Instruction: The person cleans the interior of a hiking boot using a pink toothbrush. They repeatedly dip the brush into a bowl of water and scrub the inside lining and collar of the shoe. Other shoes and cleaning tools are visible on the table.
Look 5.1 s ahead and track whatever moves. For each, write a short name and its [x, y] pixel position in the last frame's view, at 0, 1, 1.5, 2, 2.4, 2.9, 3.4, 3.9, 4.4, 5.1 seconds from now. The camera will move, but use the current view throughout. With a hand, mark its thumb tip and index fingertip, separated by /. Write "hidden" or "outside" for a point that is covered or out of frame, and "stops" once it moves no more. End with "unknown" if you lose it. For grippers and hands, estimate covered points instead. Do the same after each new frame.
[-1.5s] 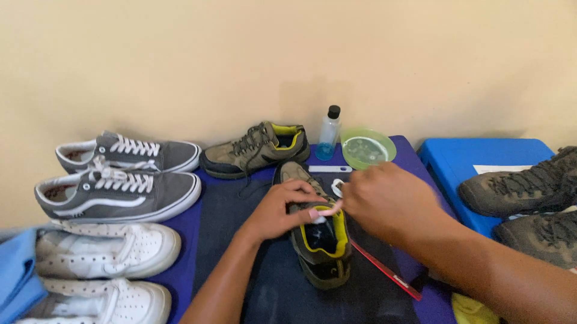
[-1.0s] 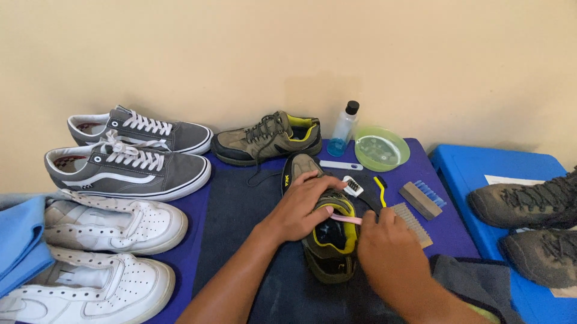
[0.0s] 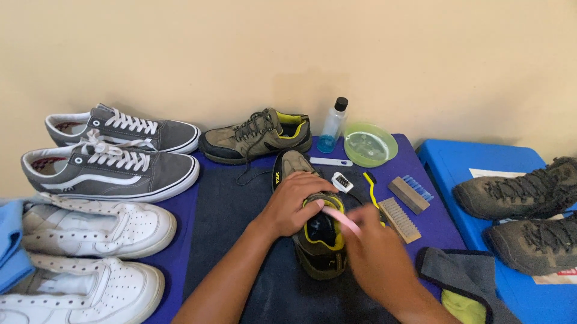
pink long-handled brush: [344, 221] [343, 216] [357, 234] [360, 245] [355, 245] [360, 245] [410, 254] [354, 231] [356, 223] [376, 234]
left hand: [324, 203]/[336, 192] [327, 206]/[339, 195] [326, 204]/[338, 194] [327, 203]/[341, 191] [330, 203]/[343, 192] [324, 193]/[344, 193] [323, 196]/[333, 186] [319, 181]/[325, 188] [321, 182]/[324, 190] [322, 183]/[321, 193]
right hand: [345, 230]/[349, 221] [347, 227]/[354, 220] [366, 246]/[372, 244] [385, 264]/[385, 258] [390, 265]/[390, 262] [394, 262]/[390, 261] [417, 315]/[411, 311] [383, 258]/[376, 226] [406, 251]/[381, 218] [423, 265]/[404, 228]

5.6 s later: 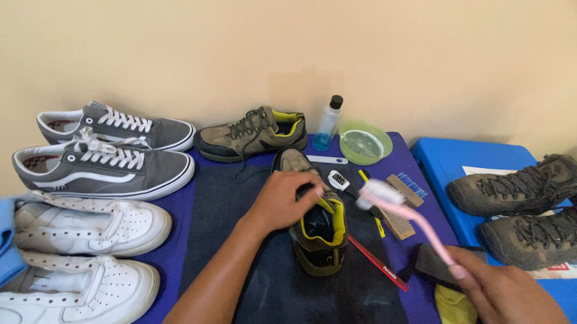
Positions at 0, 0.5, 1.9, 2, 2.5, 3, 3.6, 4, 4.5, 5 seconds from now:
pink long-handled brush: [418, 220] [382, 241] [345, 234] [347, 234] [344, 226] [340, 218] [339, 210] [334, 212] [329, 215] [331, 210]
left hand: [323, 193]/[322, 191] [324, 197]/[319, 188] [324, 189]/[332, 184] [324, 190]/[332, 185] [326, 190]/[332, 186] [326, 190]/[332, 189] [325, 187]/[331, 188] [320, 180]/[329, 183] stops
right hand: [449, 273]/[434, 249] [422, 280]/[414, 261] [376, 276]/[345, 234] [376, 272]/[344, 233] [352, 246]/[357, 246] [348, 233]/[350, 235] [342, 221]/[339, 218] [329, 208]/[325, 197] [337, 246]/[338, 231] [335, 231]/[336, 223]

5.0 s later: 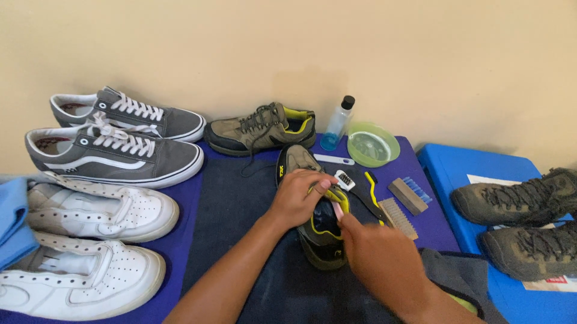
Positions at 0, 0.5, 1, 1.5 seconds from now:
right hand: [341, 232]/[342, 224] [334, 213]/[329, 202] [331, 215]/[335, 205] [351, 231]/[333, 210]

